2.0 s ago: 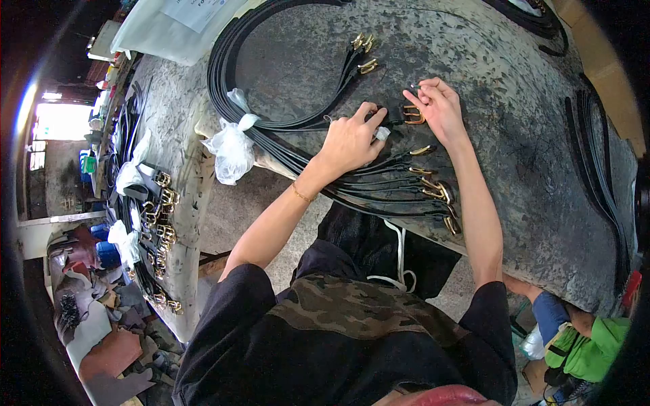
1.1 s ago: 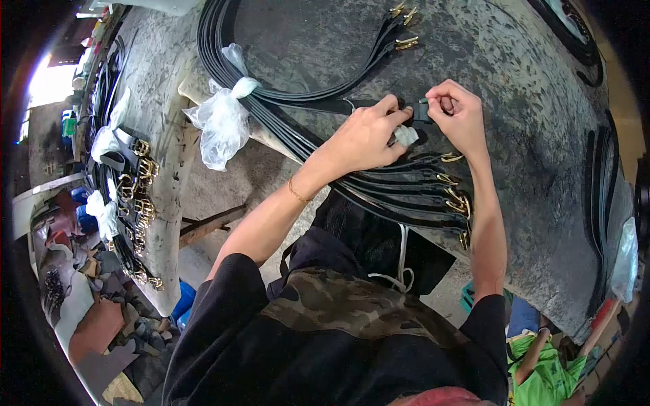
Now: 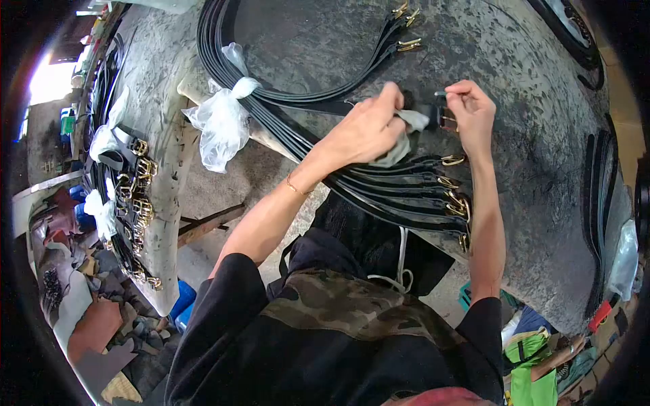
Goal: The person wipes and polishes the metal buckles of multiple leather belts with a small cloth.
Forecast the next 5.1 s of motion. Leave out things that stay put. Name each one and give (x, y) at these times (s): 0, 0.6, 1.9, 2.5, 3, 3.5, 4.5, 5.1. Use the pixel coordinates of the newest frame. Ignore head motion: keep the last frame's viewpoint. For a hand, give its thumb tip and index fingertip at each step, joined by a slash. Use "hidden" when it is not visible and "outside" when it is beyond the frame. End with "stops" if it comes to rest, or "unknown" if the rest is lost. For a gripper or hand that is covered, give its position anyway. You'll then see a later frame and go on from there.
small grey cloth: (403, 134) (428, 120) (420, 149) (408, 149) (406, 139) (403, 146) stops
small white-tipped applicator stick: (443, 93) (461, 89) (462, 87) (465, 87) (438, 93) (427, 107) (426, 108) (431, 103)
black leather belt with gold buckle: (434, 116) (437, 119) (435, 117) (434, 115) (431, 117) (421, 115) stops
left hand: (397, 124)/(401, 101) (410, 147)/(417, 129) (405, 145)/(430, 112) (414, 126)/(421, 105) (411, 138)/(419, 113) (409, 147)/(415, 122) (405, 154)/(412, 123) (377, 153)/(401, 124)
right hand: (448, 92)/(447, 91) (468, 90)/(467, 87) (469, 88)/(468, 86) (471, 89)/(471, 86) (444, 96)/(441, 90) (430, 109)/(430, 101) (430, 111)/(430, 103) (435, 106)/(435, 101)

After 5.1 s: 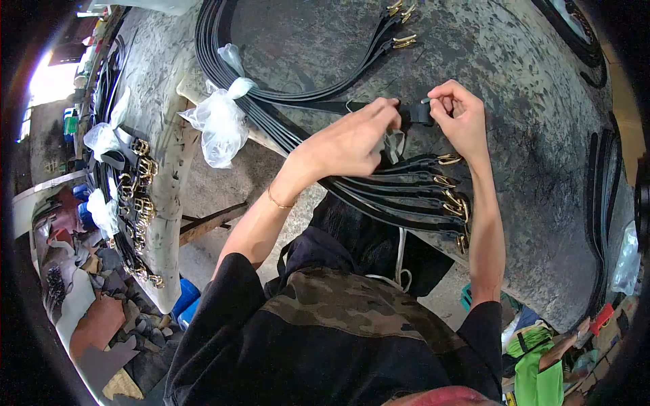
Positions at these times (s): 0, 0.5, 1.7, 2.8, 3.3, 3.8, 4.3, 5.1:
small grey cloth: (394, 145) (432, 142) (409, 182) (416, 155) stops
small white-tipped applicator stick: (428, 100) (453, 87) (452, 88) (463, 83) (446, 105) (438, 105) (437, 104) (439, 99)
black leather belt with gold buckle: (419, 114) (434, 117) (430, 116) (430, 113) (429, 113) hidden hidden (427, 114)
left hand: (371, 151)/(396, 122) (426, 121)/(421, 110) (402, 141)/(417, 110) (428, 122)/(432, 96) (424, 101)/(424, 97) unknown
right hand: (431, 103)/(431, 98) (459, 88)/(458, 84) (459, 88)/(458, 86) (468, 87)/(468, 82) (449, 101)/(450, 98) (442, 109)/(445, 104) (441, 109)/(444, 103) (443, 101)/(442, 95)

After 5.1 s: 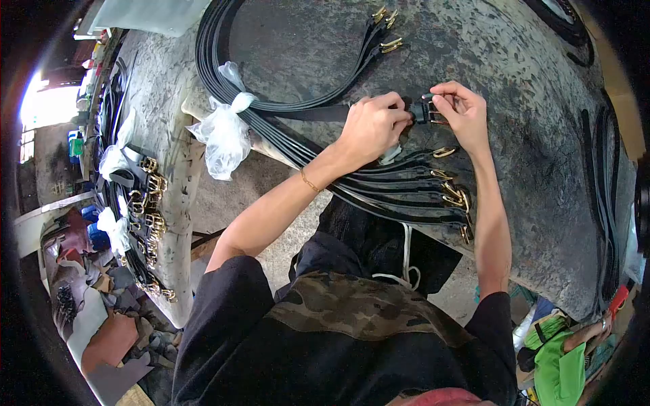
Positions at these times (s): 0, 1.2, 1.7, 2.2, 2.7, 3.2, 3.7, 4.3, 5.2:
small grey cloth: (390, 153) (390, 153) (390, 153) (390, 153) (390, 153) (386, 150) (419, 118) (401, 138) (391, 148)
small white-tipped applicator stick: (429, 96) (430, 99) (421, 110) (415, 115) (416, 114) (419, 106) (454, 80) (452, 82) (431, 116)
left hand: (405, 126)/(405, 115) (411, 129)/(411, 113) (400, 117)/(401, 112) (400, 117)/(400, 112) (400, 116)/(400, 113) (394, 103)/(394, 103) (394, 133)/(411, 115) (394, 138)/(388, 132) (417, 129)/(416, 101)
right hand: (433, 98)/(430, 92) (434, 99)/(431, 94) (424, 111)/(423, 104) (423, 117)/(419, 110) (422, 117)/(419, 110) (424, 111)/(421, 103) (462, 85)/(455, 76) (459, 87)/(454, 77) (433, 115)/(436, 112)

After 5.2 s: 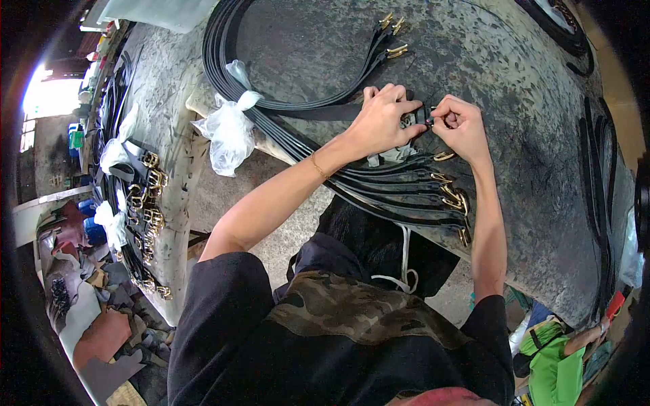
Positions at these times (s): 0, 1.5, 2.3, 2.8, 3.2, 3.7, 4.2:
small grey cloth: (394, 153) (394, 153) (394, 153) (394, 153) (396, 138) (420, 133) (433, 122)
small white-tipped applicator stick: (433, 121) (454, 99) (421, 99) (418, 103) (423, 97) (441, 86) (473, 77)
black leather belt with gold buckle: (421, 116) (426, 117) (415, 112) (411, 112) (418, 112) (427, 114) (432, 126)
left hand: (419, 133)/(419, 106) (416, 124)/(425, 116) (400, 101)/(397, 96) (400, 103)/(399, 98) (404, 130)/(398, 111) (415, 131)/(416, 113) (425, 109)/(425, 96)
right hand: (434, 120)/(437, 117) (461, 98)/(461, 98) (425, 101)/(423, 94) (421, 107)/(421, 100) (428, 100)/(425, 95) (449, 88)/(445, 82) (480, 83)/(475, 75)

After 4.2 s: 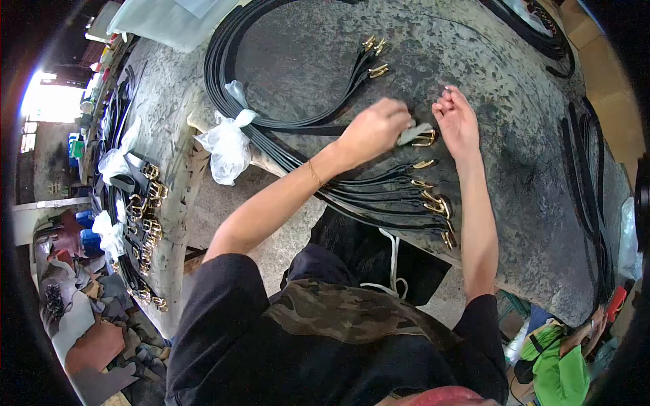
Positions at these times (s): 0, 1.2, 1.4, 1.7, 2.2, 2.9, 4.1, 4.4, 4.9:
small grey cloth: (411, 133) (408, 133) (408, 133) (403, 130) (405, 129) (402, 131) (446, 104) (534, 242) (500, 311)
small white-tipped applicator stick: (448, 89) (446, 88) (451, 100) (529, 213) (525, 287) (520, 294) (507, 281) (505, 328) (483, 346)
left hand: (404, 121)/(403, 109) (399, 146)/(410, 137) (397, 147)/(411, 143) (402, 148)/(413, 144) (406, 148)/(414, 144) (407, 146)/(415, 139) (445, 125)/(447, 102) (521, 246)/(537, 243) (499, 305)/(506, 305)
right hand: (455, 94)/(450, 87) (452, 95)/(444, 86) (462, 105)/(457, 95) (530, 220)/(533, 211) (525, 287)/(529, 284) (515, 300)/(519, 301) (505, 287)/(507, 284) (503, 331)/(504, 326) (484, 350)/(487, 344)

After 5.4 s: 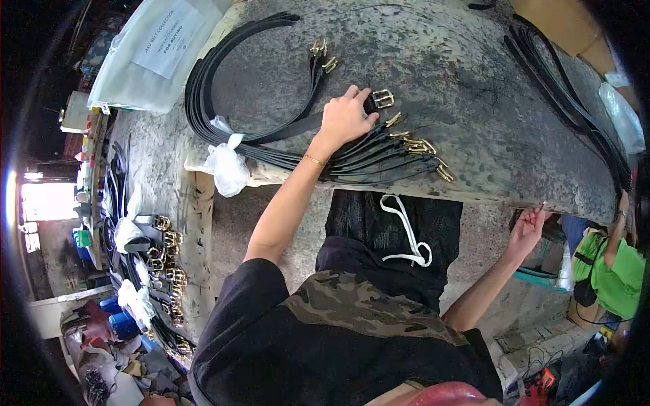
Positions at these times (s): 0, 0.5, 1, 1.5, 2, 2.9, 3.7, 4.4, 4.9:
small grey cloth: (364, 112) (365, 106) (367, 100) (354, 123) (349, 114) (341, 101) (335, 103) (333, 100) (344, 97)
small white-tipped applicator stick: (542, 206) (531, 219) (526, 211) (543, 222) (545, 150) (355, 64) (351, 92) (351, 92) (361, 70)
black leather belt with gold buckle: (371, 103) (370, 100) (371, 100) (370, 117) (372, 128) stops
black leather belt with gold buckle: (322, 74) (322, 74) (322, 74) (322, 74) (324, 73) (362, 98) (354, 103) (353, 102) (360, 97)
left hand: (375, 117)/(368, 91) (362, 111)/(360, 93) (364, 111)/(373, 103) (352, 122)/(357, 114) (318, 87)/(311, 86) (349, 98)/(349, 99) (340, 93)/(338, 94) (338, 92)/(334, 92) (345, 107)/(349, 91)
right hand: (543, 214)/(539, 211) (533, 226)/(529, 221) (529, 215)/(524, 211) (545, 226)/(540, 220) (546, 158)/(541, 150) (361, 63)/(359, 61) (356, 91)/(357, 86) (356, 93)/(356, 88) (366, 68)/(366, 67)

